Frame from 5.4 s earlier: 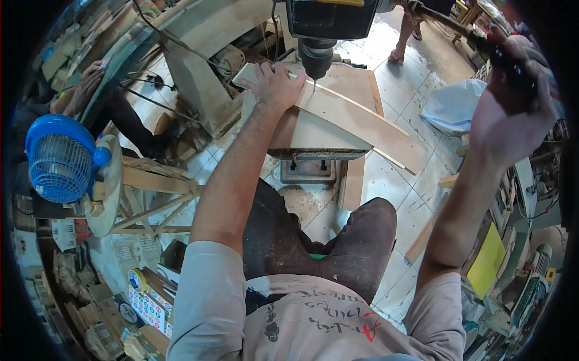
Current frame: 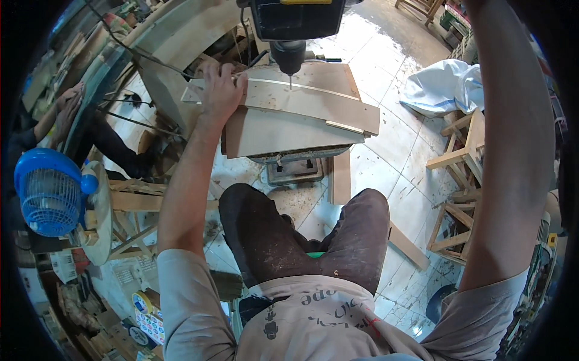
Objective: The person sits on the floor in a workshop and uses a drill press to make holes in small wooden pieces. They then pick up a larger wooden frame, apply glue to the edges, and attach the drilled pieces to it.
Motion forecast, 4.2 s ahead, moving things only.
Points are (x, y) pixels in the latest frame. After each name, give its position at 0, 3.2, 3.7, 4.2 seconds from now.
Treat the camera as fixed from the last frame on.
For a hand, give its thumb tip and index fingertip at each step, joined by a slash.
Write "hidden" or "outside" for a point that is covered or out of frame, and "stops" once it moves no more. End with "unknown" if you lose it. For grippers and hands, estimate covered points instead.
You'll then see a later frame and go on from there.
wooden template board with edge strips: (285, 99) hidden (230, 88) (230, 89)

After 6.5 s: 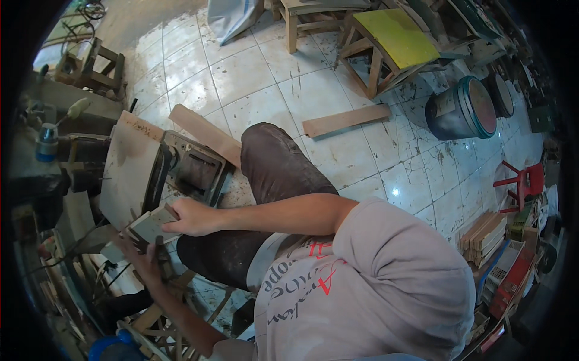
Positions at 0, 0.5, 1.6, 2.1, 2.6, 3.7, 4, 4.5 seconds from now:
wooden template board with edge strips: (138, 233) (189, 276) (205, 279) (211, 288) (209, 285) (172, 274) (157, 266) (175, 284)
small stack of wooden planks: (346, 120) (346, 120) (346, 120) (347, 123) (348, 129) (315, 115) (245, 50) (260, 37)
left hand: (150, 242)/(122, 230) (169, 274)/(170, 257) (181, 286)/(180, 271) (187, 287)/(190, 276) (184, 284)/(190, 272) (151, 283)/(154, 269) (135, 275)/(143, 260) (139, 289)/(153, 276)
right hand: (167, 228)/(166, 219) (237, 262)/(201, 265) (264, 116)/(269, 105) (352, 133)/(350, 118) (345, 131)/(343, 121) (314, 132)/(328, 111) (241, 72)/(261, 44) (242, 57)/(279, 40)

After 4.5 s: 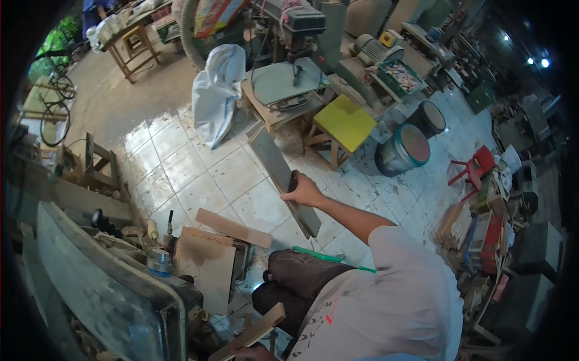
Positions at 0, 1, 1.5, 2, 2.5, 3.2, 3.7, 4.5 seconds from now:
wooden template board with edge strips: (253, 332) (215, 355) (233, 352) (259, 306) (299, 210) (370, 126) (393, 65) (388, 56)
small stack of wooden planks: (284, 180) (434, 223) (453, 195) (426, 138) (422, 101) (390, 78) (400, 67) (405, 52)
left hand: (228, 345)/(233, 334) (190, 360)/(201, 354) (202, 358)/(212, 351) (241, 322)/(246, 317) (278, 210)/(284, 206) (348, 122)/(348, 115) (397, 64)/(377, 59) (388, 50)/(373, 60)
right hand: (282, 197)/(292, 178) (422, 232)/(433, 226) (443, 203)/(450, 201) (420, 148)/(423, 147) (423, 110)/(427, 105) (389, 83)/(389, 76) (386, 62)/(379, 52) (431, 67)/(407, 65)

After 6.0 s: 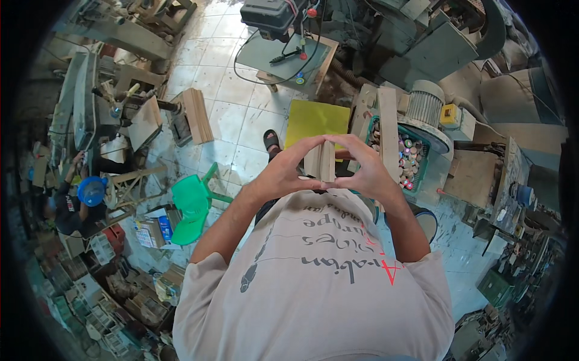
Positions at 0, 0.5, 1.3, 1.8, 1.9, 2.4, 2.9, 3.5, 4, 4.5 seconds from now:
wooden template board with edge strips: (316, 161) (324, 170) (306, 161) (271, 142) (267, 141) (269, 139) (274, 137) (225, 185) (181, 230) (162, 280)
plain wooden plank: (328, 161) (336, 169) (346, 160) (417, 147) (418, 142) (411, 139) (381, 141) (381, 141) (381, 141) hidden
left hand: (322, 189)/(323, 137) (323, 195)/(329, 143) (307, 191)/(314, 135) (266, 174)/(246, 105) (257, 177)/(234, 103) (254, 177)/(225, 99) (265, 177)/(248, 96) (209, 221)/(183, 155) (170, 235)/(158, 223) (144, 285)/(141, 276)
right hand: (326, 185)/(328, 137) (332, 192)/(332, 141) (352, 190)/(356, 135) (469, 185)/(485, 161) (473, 191)/(482, 175) (415, 210)/(417, 205) (397, 211)/(403, 210) (245, 165)/(230, 153) (188, 211)/(179, 208) (159, 263)/(153, 261)

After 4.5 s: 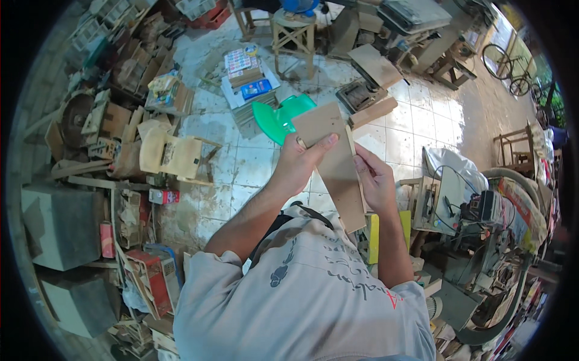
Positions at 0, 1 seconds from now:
wooden template board with edge strips: (333, 164) (248, 151)
left hand: (333, 137)/(335, 126) (188, 152)/(208, 155)
right hand: (355, 159)/(350, 146) (268, 170)/(260, 155)

